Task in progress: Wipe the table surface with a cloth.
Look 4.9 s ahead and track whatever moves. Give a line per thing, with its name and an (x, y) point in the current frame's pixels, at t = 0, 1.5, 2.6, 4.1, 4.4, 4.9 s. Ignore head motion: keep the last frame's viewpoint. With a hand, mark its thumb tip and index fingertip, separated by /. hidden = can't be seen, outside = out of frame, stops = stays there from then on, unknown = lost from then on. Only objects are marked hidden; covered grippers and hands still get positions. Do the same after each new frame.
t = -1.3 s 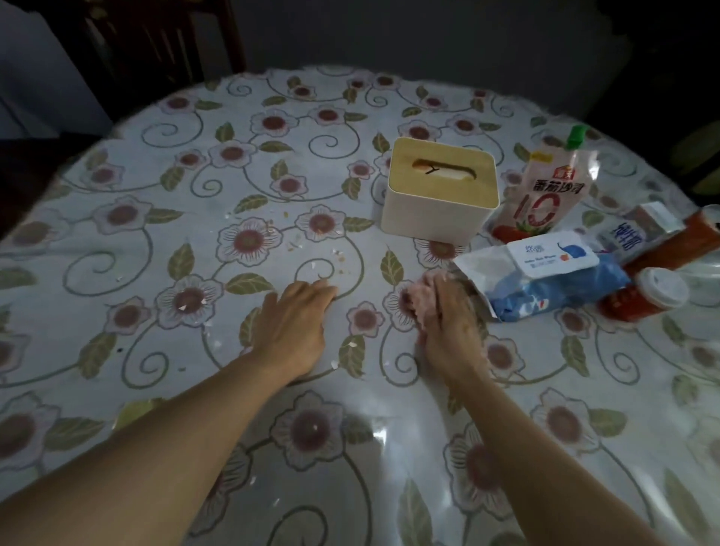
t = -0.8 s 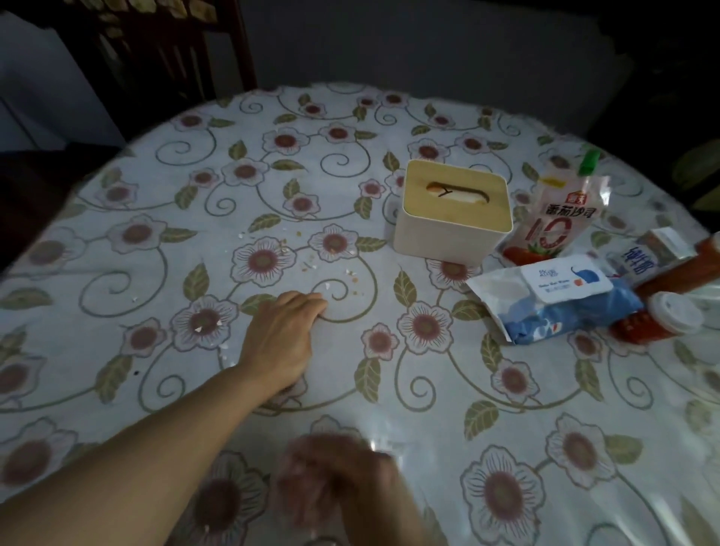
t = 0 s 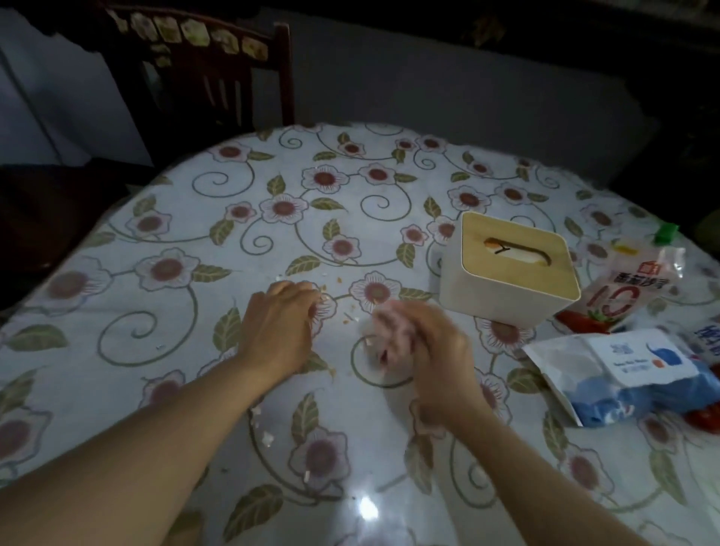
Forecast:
pink cloth: (393, 335) (302, 314) (226, 397) (184, 216) (145, 274) (107, 418)
left hand: (300, 318)/(320, 297) (258, 271)/(268, 246) (207, 281)/(224, 255) (110, 290)/(127, 252) (106, 293)/(121, 257) (26, 358)/(57, 327)
right hand: (415, 329)/(393, 311) (314, 308)/(289, 299) (237, 394)/(208, 402) (195, 227)/(188, 215) (163, 268)/(134, 254) (144, 378)/(86, 380)

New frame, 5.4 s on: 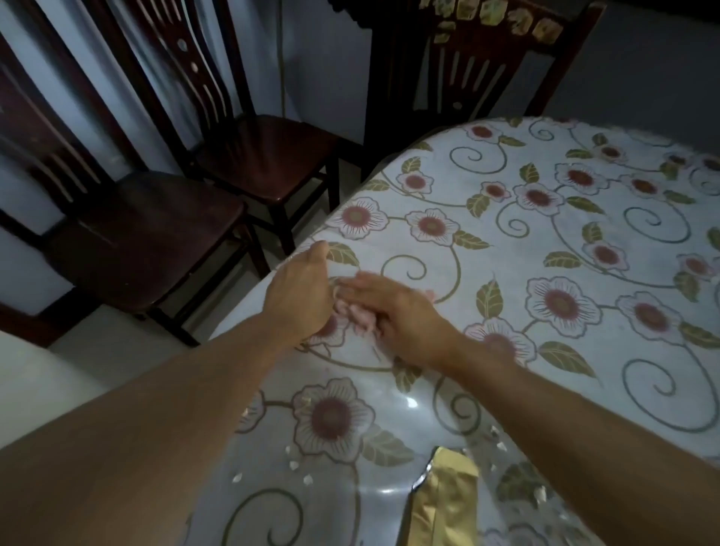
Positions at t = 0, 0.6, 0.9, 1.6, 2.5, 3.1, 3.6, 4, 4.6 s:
pink cloth: (360, 312) (553, 305) (493, 435) (593, 501) outside outside outside hidden hidden
left hand: (321, 280)/(324, 247) (426, 356)/(442, 336) (424, 357)/(443, 340) (503, 431)/(547, 388) outside outside outside outside unknown
right hand: (371, 307)/(345, 291) (566, 294)/(551, 285) (502, 434)/(471, 408) (610, 506)/(584, 453) outside outside outside unknown

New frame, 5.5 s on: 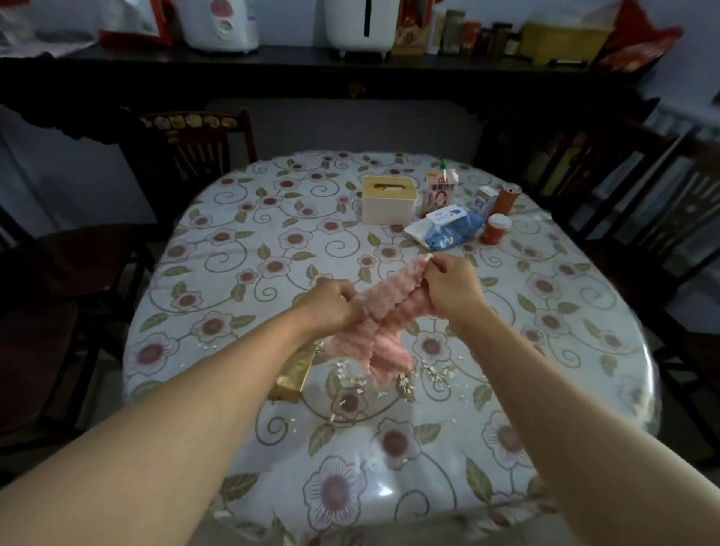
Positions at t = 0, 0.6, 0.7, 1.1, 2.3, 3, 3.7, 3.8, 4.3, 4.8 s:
pink cloth: (380, 321) (405, 298) (416, 310) (476, 317) (512, 369) (480, 332) (378, 364) (414, 324) (353, 342) (469, 404)
pile of seed shells and crumbs: (405, 383) (405, 383) (405, 383) (405, 383) (405, 383) (405, 383) (354, 397) (356, 403) stops
left hand: (368, 308)/(358, 310) (383, 272)/(413, 270) (402, 271)/(415, 265) (480, 297)/(477, 293) (414, 337)/(415, 321) (368, 332)/(372, 318) (353, 333)/(361, 322) (335, 330)/(341, 317) (326, 328)/(333, 317) (356, 379)/(365, 357)
right hand: (429, 262)/(417, 277) (429, 297)/(431, 257) (429, 300)/(432, 297) (493, 295)/(473, 299) (513, 383)/(507, 344) (486, 346)/(481, 322) (388, 368)/(377, 344) (425, 341)/(414, 313) (368, 354)/(352, 328) (479, 425)/(472, 384)

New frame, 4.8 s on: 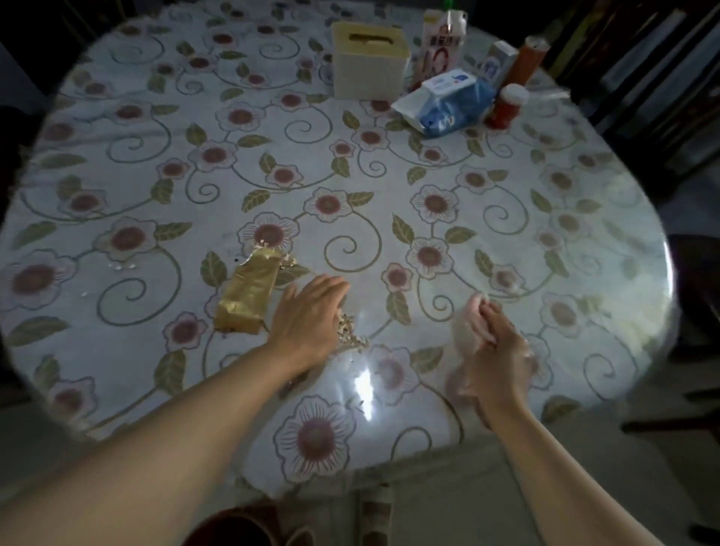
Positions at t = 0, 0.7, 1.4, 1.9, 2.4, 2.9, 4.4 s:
pink cloth: (479, 324) (400, 342) (361, 266) (266, 200) (279, 289) (189, 231) (56, 198)
left hand: (335, 301)/(347, 272) (341, 298)/(355, 279) (195, 286)/(204, 255) (196, 257)/(201, 231) (197, 270)/(203, 241) (145, 258)/(147, 228) (31, 319)/outside
right hand: (492, 347)/(484, 300) (394, 356)/(398, 317) (372, 290)/(369, 248) (288, 212)/(265, 191) (312, 284)/(271, 290) (224, 232)/(182, 222) (94, 204)/(53, 185)

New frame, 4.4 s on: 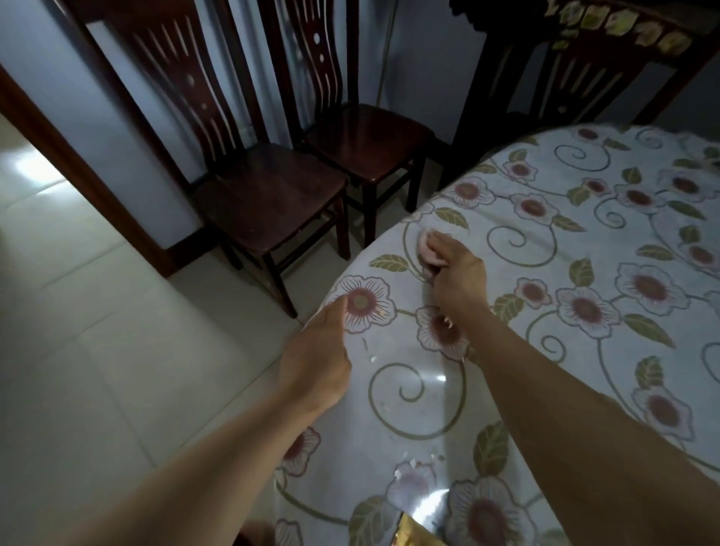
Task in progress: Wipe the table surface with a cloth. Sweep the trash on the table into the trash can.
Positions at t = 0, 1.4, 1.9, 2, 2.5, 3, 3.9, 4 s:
pink cloth: (430, 252) (451, 335) (470, 501) (475, 506) (489, 542) outside stops
brown plastic trash can: (254, 535) (254, 535) (254, 535) (254, 535) (254, 535) (254, 535) outside outside
left hand: (334, 335)/(343, 287) (370, 399)/(386, 356) (385, 458)/(402, 402) (387, 473)/(409, 415) outside/(373, 504) outside/(173, 529) outside outside
right hand: (444, 272)/(434, 236) (483, 373)/(452, 338) outside/(472, 519) outside/(465, 520) outside outside outside outside

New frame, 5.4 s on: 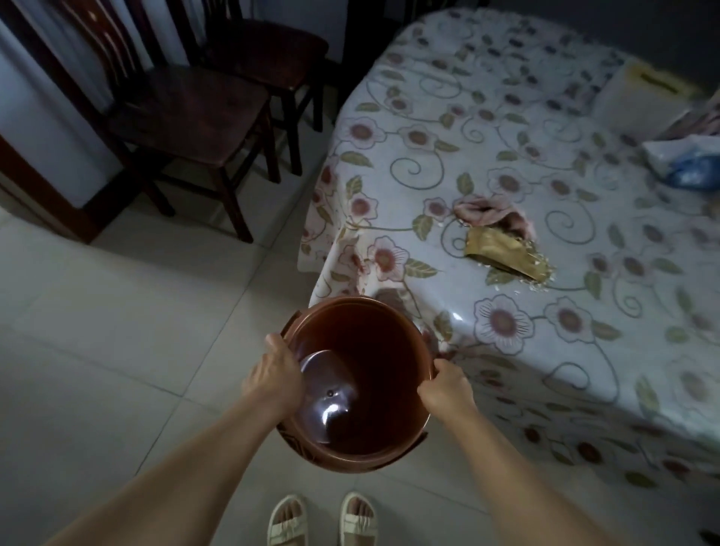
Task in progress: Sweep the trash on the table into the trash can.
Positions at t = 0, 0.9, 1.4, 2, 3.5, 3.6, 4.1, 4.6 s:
pink cloth: (495, 214) (495, 214) (478, 211) (584, 236) (454, 307) (444, 313) (398, 348) (392, 382)
brown plastic trash can: (356, 383) (400, 372) (392, 381) (395, 381) (400, 364) (398, 362) stops
pile of seed shells and crumbs: (538, 265) (538, 265) (538, 265) (538, 265) (462, 338) (453, 355) (410, 397) (410, 397)
left hand: (294, 353)/(275, 344) (356, 331)/(349, 319) (355, 335)/(355, 325) (362, 335)/(362, 326) (361, 337)/(354, 324) (362, 337)/(353, 324) (350, 339)/(340, 321) (344, 339)/(338, 319)
right hand: (429, 389)/(423, 376) (544, 291)/(537, 273) (505, 214)/(483, 193) (593, 230)/(581, 230) (478, 330)/(468, 297) (464, 343)/(454, 311) (411, 355)/(413, 364) (406, 377)/(409, 366)

